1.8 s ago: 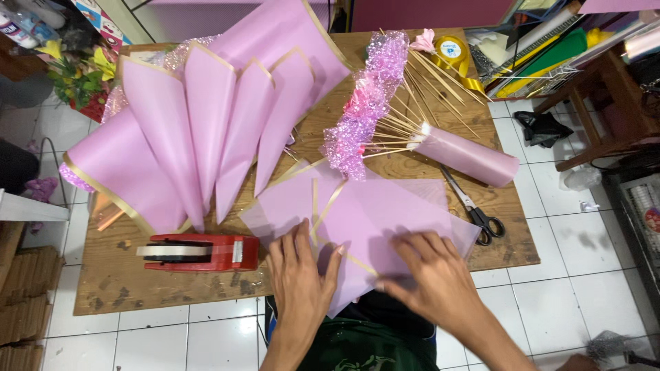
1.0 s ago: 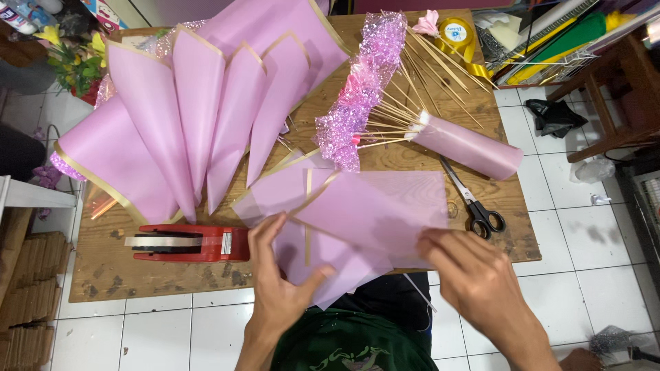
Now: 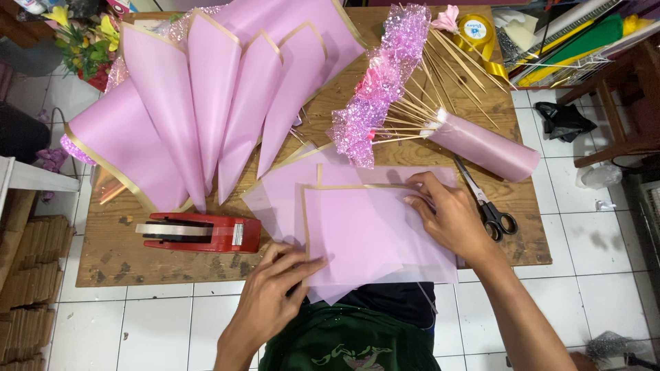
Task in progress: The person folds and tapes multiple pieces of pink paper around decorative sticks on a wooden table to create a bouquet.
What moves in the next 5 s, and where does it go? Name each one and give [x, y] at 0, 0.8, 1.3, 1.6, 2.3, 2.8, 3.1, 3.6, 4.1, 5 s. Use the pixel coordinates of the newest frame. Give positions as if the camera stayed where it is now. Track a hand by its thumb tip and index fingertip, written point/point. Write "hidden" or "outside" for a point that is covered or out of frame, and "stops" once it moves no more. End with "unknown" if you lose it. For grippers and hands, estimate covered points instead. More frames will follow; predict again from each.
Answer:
pink gold-edged paper sheet: [376, 235] [368, 219] [367, 218] [367, 220] [365, 219] [370, 209] [372, 205] [369, 213] [357, 229] [361, 227]
left hand: [306, 281]/[326, 259] [317, 233]/[308, 241] [317, 224]/[307, 230] [315, 225]/[306, 233] [315, 224]/[306, 224] [307, 229]/[295, 225] [306, 228]/[298, 221] [306, 247]/[287, 223] [312, 228]/[306, 227] [325, 231]/[309, 227]
right hand: [408, 199]/[411, 182] [424, 256]/[427, 257] [429, 259]/[442, 267] [429, 261]/[444, 264] [416, 218]/[429, 217] [211, 232]/[227, 235] [228, 233]/[233, 238] [254, 232]/[250, 237] [298, 211]/[282, 216] [335, 220]/[325, 207]

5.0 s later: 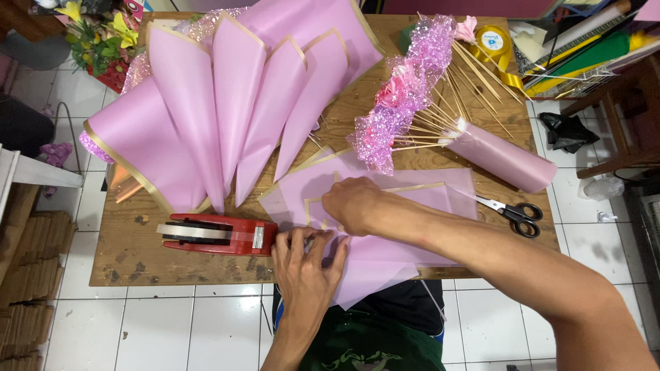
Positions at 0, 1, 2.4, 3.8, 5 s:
pink gold-edged paper sheet: [379, 235] [386, 223] [359, 235] [350, 228] [336, 218]
left hand: [346, 239]/[329, 234] [358, 245]/[334, 236] [351, 254]/[328, 232] [371, 249]/[360, 250] [369, 259]/[369, 253]
right hand: [352, 227]/[341, 213] [421, 217]/[440, 176] [412, 258]/[413, 265] [388, 241]/[393, 238] [360, 233]/[349, 221]

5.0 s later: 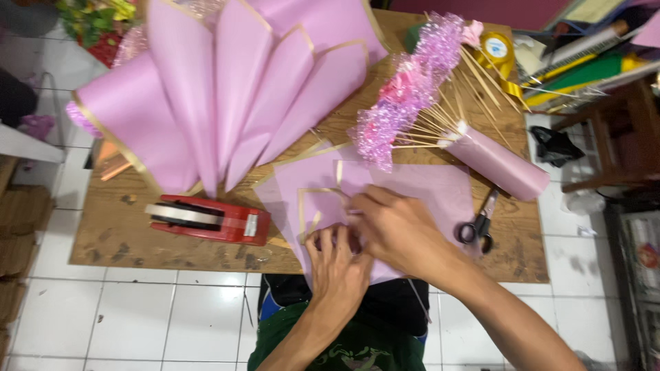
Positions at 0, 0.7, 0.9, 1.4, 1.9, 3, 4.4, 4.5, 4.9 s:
pink gold-edged paper sheet: [335, 211] [348, 228] [354, 233] [358, 235] [362, 237] [377, 235] [360, 218] stops
left hand: [365, 254]/[365, 248] [362, 248]/[375, 237] [364, 248]/[375, 239] [359, 253]/[368, 243] [366, 248]/[375, 235] [374, 257]/[383, 235] stops
right hand: [360, 227]/[349, 214] [241, 225]/[248, 227] [267, 227]/[263, 232] [270, 206]/[272, 197] [244, 226]/[195, 161] [377, 224]/[326, 166] [398, 233]/[404, 221] [404, 230]/[407, 229] [397, 232]/[405, 226]

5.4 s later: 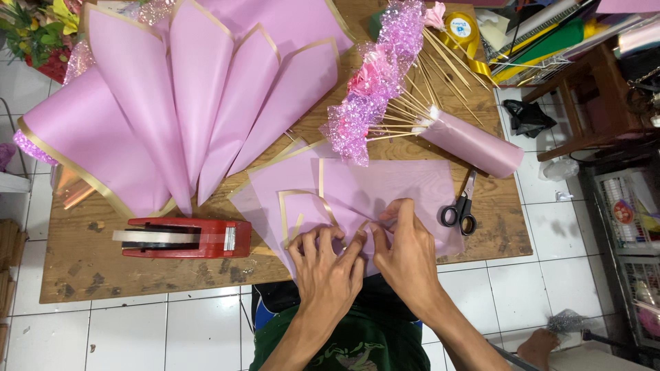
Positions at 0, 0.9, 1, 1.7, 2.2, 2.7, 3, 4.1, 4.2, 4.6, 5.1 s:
left hand: [356, 253]/[364, 232] [358, 253]/[364, 235] [357, 254]/[364, 234] [356, 254]/[364, 234] [345, 253]/[361, 233] [344, 253]/[360, 235] [343, 254]/[359, 235] [349, 248]/[356, 238] [333, 249]/[354, 235] [346, 285]/[290, 249] [345, 233]/[338, 230]
right hand: [377, 227]/[389, 216] [381, 232]/[394, 210] [378, 232]/[393, 218] [378, 231]/[387, 223] [383, 224]/[382, 225] [371, 253]/[364, 262] [370, 255]/[369, 266] [369, 253]/[372, 257] [370, 250]/[372, 253] [403, 237]/[399, 237] [348, 240]/[356, 257]

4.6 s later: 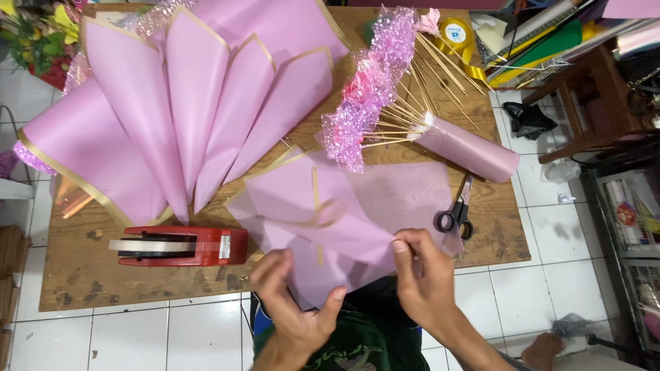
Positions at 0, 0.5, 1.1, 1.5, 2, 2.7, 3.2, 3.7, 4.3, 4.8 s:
pink gold-edged paper sheet: [335, 229] [323, 218] [329, 223] [347, 219] [293, 242] [312, 233] [315, 234] [334, 220] [294, 222] [296, 225]
glittery stick bouquet with pink tube base: [420, 128] [420, 128] [420, 128] [420, 128] [420, 128] [420, 128] [420, 128] [420, 128] [422, 127] [463, 162]
left hand: [339, 293]/[283, 257] [339, 240]/[332, 238] [326, 233]/[318, 243] [338, 259]/[311, 224] [303, 234]/[312, 242] [321, 233]/[311, 249] [296, 221]/[302, 215] [358, 271]/[343, 252] [327, 268]/[321, 254] [323, 257]/[319, 240]
right hand: [397, 244]/[393, 244] [343, 247]/[351, 265] [341, 242]/[346, 258] [361, 240]/[361, 242] [338, 273]/[332, 255] [339, 264]/[343, 287] [347, 259]/[358, 288] [364, 239]/[370, 267] [431, 156]/[428, 113] [448, 190]/[461, 161]

